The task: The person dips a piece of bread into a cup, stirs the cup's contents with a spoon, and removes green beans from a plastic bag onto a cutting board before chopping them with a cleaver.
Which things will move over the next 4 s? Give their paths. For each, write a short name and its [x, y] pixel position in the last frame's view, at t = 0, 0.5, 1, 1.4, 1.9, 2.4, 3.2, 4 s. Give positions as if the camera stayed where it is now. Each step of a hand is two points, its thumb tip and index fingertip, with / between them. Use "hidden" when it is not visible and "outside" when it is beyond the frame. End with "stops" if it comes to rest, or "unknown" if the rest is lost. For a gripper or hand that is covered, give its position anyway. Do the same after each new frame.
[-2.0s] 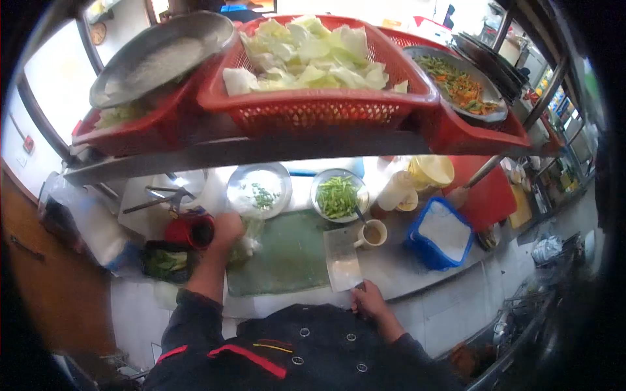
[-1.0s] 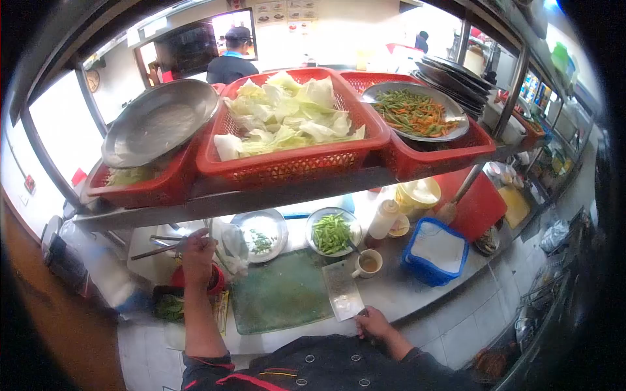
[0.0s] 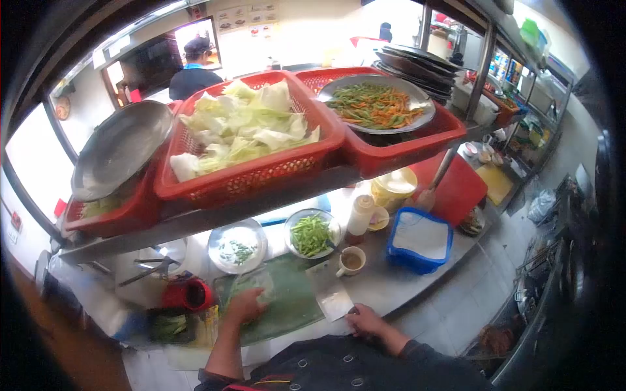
steel cleaver: [332, 294] [333, 294] [333, 294] [333, 295] [333, 294] [334, 294] [333, 295] [316, 301]
clear plastic bag: [250, 285] [246, 296] [245, 285] [247, 292] [254, 298] [241, 300] [231, 300] [228, 290]
bunch of green beans: [248, 291] [242, 312] [242, 294] [241, 295] [251, 303] [239, 305] [230, 308] [227, 300]
left hand: [267, 303]/[264, 290] [243, 290]/[239, 290] [253, 293]/[250, 287] [258, 315]/[253, 307] [247, 292]/[243, 286] [231, 279]/[229, 275] [219, 288]/[217, 288] [217, 279]/[215, 266]

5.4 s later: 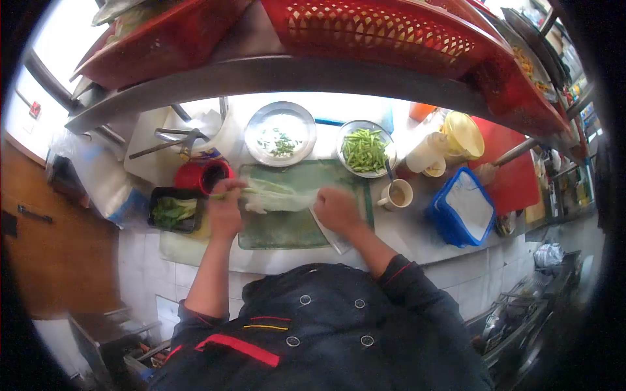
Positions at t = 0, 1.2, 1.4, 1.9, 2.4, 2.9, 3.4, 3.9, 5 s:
clear plastic bag: [276, 197] [289, 203] [293, 212] [292, 211] [276, 218] [277, 212] [276, 206] [310, 183] [287, 207]
bunch of green beans: [268, 192] [287, 200] [294, 208] [294, 209] [274, 215] [274, 206] [271, 199] [309, 172] [331, 238]
left hand: [243, 189]/[243, 183] [289, 215]/[285, 215] [289, 201]/[290, 207] [273, 196]/[275, 198] [273, 190]/[271, 198] [265, 205]/[259, 201] [267, 206]/[269, 209] [300, 204]/[294, 200] [249, 181]/[245, 182]
right hand: [320, 196]/[323, 197] [301, 235]/[299, 224] [295, 224]/[293, 211] [313, 241]/[311, 238] [288, 213]/[281, 207] [280, 213]/[277, 204] [293, 214]/[297, 203] [301, 183]/[299, 179] [331, 249]/[327, 240]

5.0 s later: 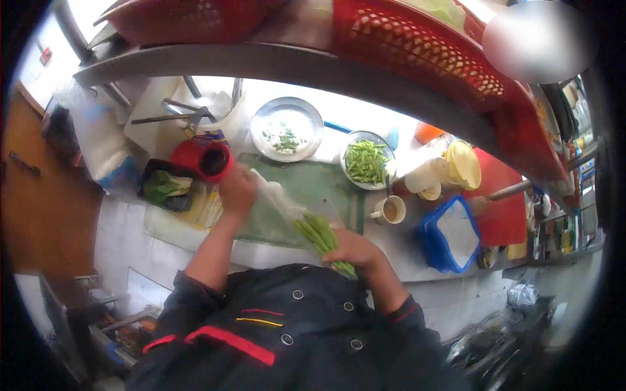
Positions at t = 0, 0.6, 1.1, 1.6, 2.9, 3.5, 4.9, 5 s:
steel cleaver: [328, 215] [328, 215] [328, 215] [328, 215] [328, 215] [328, 215] [347, 226] [346, 226]
clear plastic bag: [284, 203] [266, 220] [313, 240] [310, 250] hidden hidden hidden hidden
bunch of green beans: [324, 241] [369, 203] [349, 190] [341, 188] [267, 204] [255, 184] [270, 192] [270, 192]
left hand: [250, 170]/[245, 170] [196, 194]/[194, 193] [298, 238]/[298, 215] [277, 257]/[276, 245] [145, 202]/[146, 197] [179, 282]/[177, 277] [316, 210]/[322, 205] [317, 210]/[322, 205]
right hand: [322, 253]/[319, 243] [355, 211]/[356, 206] [334, 202]/[331, 199] [329, 200]/[334, 189] [273, 228]/[284, 215] [269, 193]/[291, 184] [361, 263]/[362, 255] [362, 263]/[361, 257]

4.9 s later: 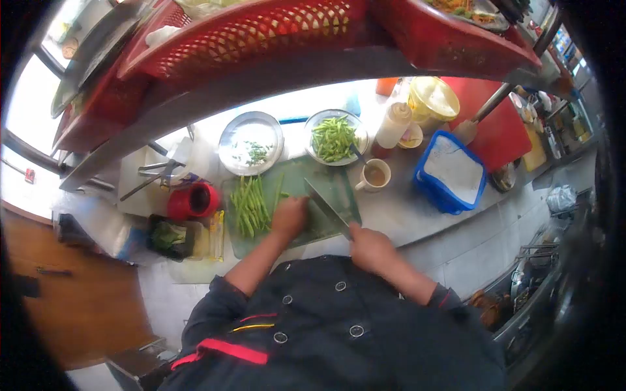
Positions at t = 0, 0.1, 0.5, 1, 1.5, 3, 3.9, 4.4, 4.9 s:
steel cleaver: [330, 209] [328, 209] [321, 192] [337, 210] [326, 219] [342, 199] [337, 212] [330, 218] [313, 195]
single green bean: hidden hidden hidden [305, 211] [301, 209] [294, 218] [300, 213] [305, 210] hidden
left hand: [301, 205]/[306, 197] [302, 204]/[306, 198] [305, 205]/[307, 197] [298, 211]/[298, 207] [297, 209]/[297, 209] [264, 154]/[265, 146] [304, 207]/[307, 203] stops
right hand: [356, 239]/[355, 231] [356, 239]/[355, 233] [339, 227]/[338, 220] [357, 240]/[361, 231] [352, 251]/[353, 243] [353, 234]/[363, 222] [357, 241]/[362, 230] [354, 249]/[358, 240] [337, 228]/[341, 225]

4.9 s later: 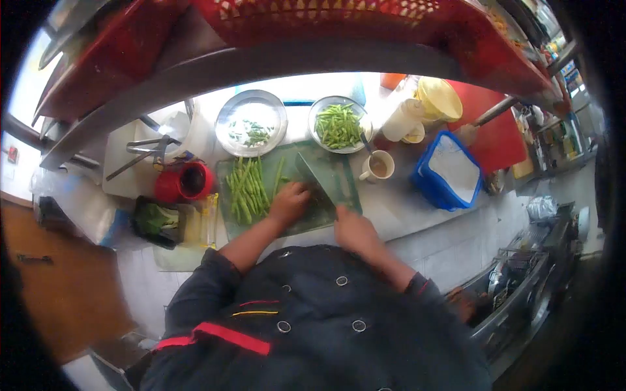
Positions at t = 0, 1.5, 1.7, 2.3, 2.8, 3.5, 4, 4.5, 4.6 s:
steel cleaver: [319, 182] [324, 209] [332, 208] [323, 209] [322, 192] [322, 213] [315, 210] [334, 194] [336, 194]
left hand: [305, 196]/[310, 189] [278, 178]/[279, 178] [289, 185]/[288, 186] [295, 190]/[294, 191] [292, 202]/[294, 197] [290, 201]/[292, 198] [292, 199]/[292, 197] [298, 194]/[296, 191] [301, 194]/[299, 191]
right hand: [342, 217]/[345, 215] [345, 240]/[350, 231] [350, 240]/[356, 231] [343, 242]/[349, 232] [340, 223]/[347, 212] [344, 242]/[352, 231] [339, 240]/[345, 230] [352, 231]/[361, 223] [354, 231]/[364, 224]

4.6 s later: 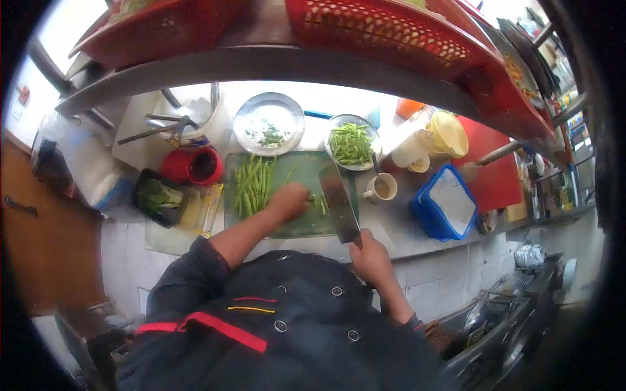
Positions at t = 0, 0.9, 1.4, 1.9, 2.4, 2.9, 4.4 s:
steel cleaver: [340, 205] [336, 222] [330, 221] [326, 219] [316, 200] [323, 219] [316, 204]
left hand: [306, 201]/[304, 197] [287, 186]/[288, 182] [298, 206]/[299, 204] [300, 207]/[300, 205] [300, 208]/[298, 206] [288, 178]/[287, 174] [282, 191]/[277, 187]
right hand: [352, 243]/[361, 238] [352, 255]/[359, 248] [348, 253]/[354, 245] [348, 251]/[353, 243] [332, 231]/[338, 226] [341, 250]/[347, 243] [335, 235]/[339, 230]

